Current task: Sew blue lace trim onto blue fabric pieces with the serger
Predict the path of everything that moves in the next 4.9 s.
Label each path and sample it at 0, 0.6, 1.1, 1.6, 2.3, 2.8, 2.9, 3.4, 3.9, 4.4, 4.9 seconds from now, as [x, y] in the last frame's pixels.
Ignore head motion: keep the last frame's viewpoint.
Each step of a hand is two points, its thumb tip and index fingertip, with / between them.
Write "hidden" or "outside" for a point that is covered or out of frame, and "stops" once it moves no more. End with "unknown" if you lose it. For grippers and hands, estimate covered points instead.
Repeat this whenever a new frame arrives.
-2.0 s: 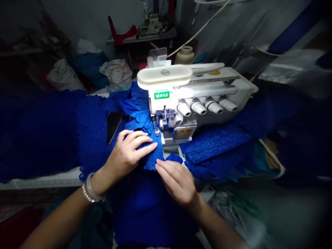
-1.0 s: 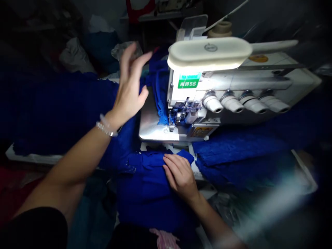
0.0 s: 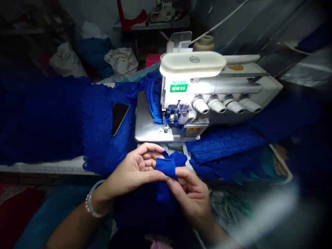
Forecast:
blue fabric piece: [156, 197] [154, 184] [158, 185] [152, 181] [153, 197] stops
blue lace strip: [228, 140] [228, 140] [228, 140] [228, 140] [236, 140] [226, 140] [225, 144] [166, 176] [158, 147] [157, 154] [160, 150]
left hand: [166, 176]/[163, 153] [166, 134]/[163, 133] [162, 152]/[170, 139] [145, 140]/[153, 135] [113, 121]/[107, 103] [189, 174]/[194, 154] [190, 165]/[202, 160] [166, 160]/[168, 159] [157, 130]/[158, 125] [156, 134]/[155, 130] [160, 129]/[160, 130]
right hand: [167, 181]/[163, 179] [168, 154]/[168, 138] [164, 151]/[170, 130] [167, 158]/[177, 137] [202, 157]/[201, 150] [200, 158]/[195, 156] [204, 166]/[199, 161] [168, 195]/[162, 179] [164, 158]/[163, 161] [164, 165]/[167, 173] [163, 158]/[169, 132]

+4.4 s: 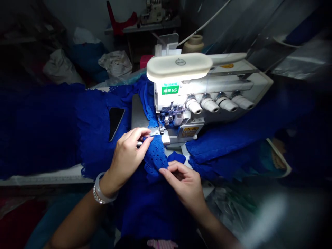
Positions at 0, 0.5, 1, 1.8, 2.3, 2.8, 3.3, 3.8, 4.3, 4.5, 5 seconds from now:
blue fabric piece: [150, 202] [150, 202] [154, 196] [154, 215] [174, 183] [161, 194] [164, 206] [178, 208] [180, 207] [172, 204] [160, 177]
blue lace strip: [155, 158] [158, 153] [157, 147] [156, 168] [155, 174] [147, 189] [163, 155] [165, 152] [171, 149] [164, 146] [150, 139]
left hand: [152, 138]/[151, 133] [156, 132]/[156, 133] [154, 124]/[153, 122] [148, 179]/[144, 177] [143, 217]/[136, 213] [156, 145]/[162, 135] [149, 179]/[166, 169] [157, 195]/[171, 188] [158, 195]/[171, 189] [153, 190]/[167, 183] [144, 154]/[146, 136]
right hand: [162, 169]/[165, 177] [161, 161]/[165, 134] [161, 159]/[158, 144] [175, 211]/[168, 202] [164, 196]/[148, 201] outside [164, 164]/[155, 155] [168, 166]/[161, 148] [168, 163]/[159, 148] [165, 168]/[157, 155] [165, 170]/[159, 153]

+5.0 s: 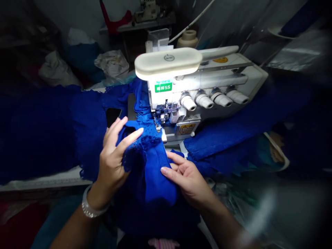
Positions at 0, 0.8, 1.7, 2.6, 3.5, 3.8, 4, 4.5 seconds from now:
blue fabric piece: [156, 176] [140, 126] [139, 125] [135, 121] [138, 118] [139, 129] [143, 95] [141, 97]
blue lace strip: [143, 138] [154, 149] [153, 152] [156, 166] [146, 121] [145, 116] [151, 114] [151, 117]
blue fabric piece: hidden hidden [153, 195] [153, 195] [153, 195] [153, 195] [147, 194] [149, 194]
left hand: [139, 154]/[141, 135] [154, 193]/[168, 183] [156, 190]/[163, 186] [151, 148]/[158, 140] [146, 141]/[158, 141] [136, 127]/[139, 106] [133, 93]/[141, 80] [138, 163]/[141, 158]
right hand: [162, 169]/[156, 152] [163, 161]/[156, 158] [165, 193]/[165, 178] [172, 216]/[155, 211] [162, 149]/[156, 143] [167, 150]/[165, 144] [156, 166]/[157, 165] [148, 164]/[148, 156]

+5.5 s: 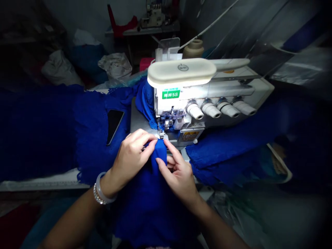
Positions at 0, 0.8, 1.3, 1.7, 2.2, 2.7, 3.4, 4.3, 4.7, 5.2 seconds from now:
blue fabric piece: [153, 194] [148, 209] [148, 209] [148, 209] [148, 209] [148, 209] [148, 209] [154, 202] [156, 202] [156, 198]
blue lace strip: [228, 142] [229, 142] [212, 183] [128, 143] [150, 176] [153, 174] [154, 161] [155, 154] [153, 155] [138, 161]
left hand: [156, 141]/[157, 141] [158, 164]/[164, 157] [231, 182]/[239, 191] [150, 143]/[159, 143] [151, 163]/[157, 159] [150, 158]/[159, 157] [152, 144]/[152, 138] [154, 128]/[154, 129] [144, 172]/[142, 166] [129, 178]/[133, 182]
right hand: [160, 160]/[163, 140] [206, 159]/[199, 155] [183, 248]/outside [169, 234]/[165, 226] [157, 214]/[156, 195] [156, 190]/[157, 192] [161, 175]/[167, 182] [162, 161]/[156, 147] [167, 183]/[155, 170] [168, 226]/[165, 209]

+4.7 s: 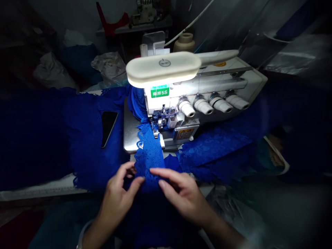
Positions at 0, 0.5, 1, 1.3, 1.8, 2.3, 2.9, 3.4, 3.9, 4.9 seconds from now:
blue fabric piece: [153, 204] [154, 200] [176, 220] [157, 220] [166, 219] [139, 155] [137, 142] [148, 178] [131, 142] [137, 145]
blue lace strip: [149, 156] [133, 167] [146, 211] [151, 158] [150, 155] [155, 154] [158, 157] [142, 141] [152, 154] [157, 168]
left hand: [140, 174]/[138, 167] [125, 181]/[130, 185] [148, 171]/[166, 167] [143, 190]/[159, 176] [149, 197]/[164, 186] [149, 198]/[164, 188] [152, 196]/[166, 187] [139, 162]/[148, 151] [149, 192]/[161, 186] [159, 208]/[167, 208]
right hand: [162, 184]/[150, 172] [167, 227]/[163, 210] outside [157, 167]/[154, 156] [159, 172]/[153, 155] [157, 170]/[148, 157] [160, 163]/[154, 160] [155, 172]/[158, 160] [157, 165]/[152, 157] [171, 207]/[168, 179]

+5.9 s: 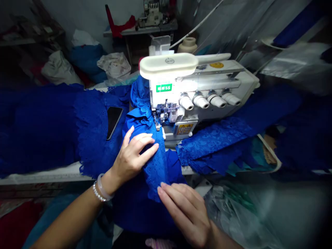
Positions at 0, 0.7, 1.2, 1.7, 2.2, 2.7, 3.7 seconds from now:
blue fabric piece: [136, 124] [141, 115] [139, 92] stops
blue lace strip: [156, 163] [146, 120] [147, 112] stops
blue fabric piece: [137, 207] [137, 207] [145, 187] [142, 185] [149, 181] [159, 180] [159, 180]
blue lace strip: [218, 135] [218, 135] [218, 135] [218, 135] [218, 135] [219, 134] [130, 202]
left hand: [150, 149]/[159, 146] [139, 129]/[152, 128] [136, 122]/[134, 117] [149, 149]/[150, 146] [152, 128]/[151, 127] [151, 144]/[153, 140] [108, 196]/[132, 203]
right hand: [174, 207]/[159, 193] [160, 141]/[157, 132] [154, 165]/[152, 159] [149, 173]/[153, 174] [154, 153]/[159, 130] [189, 158]/[180, 147] [153, 200]/[151, 205]

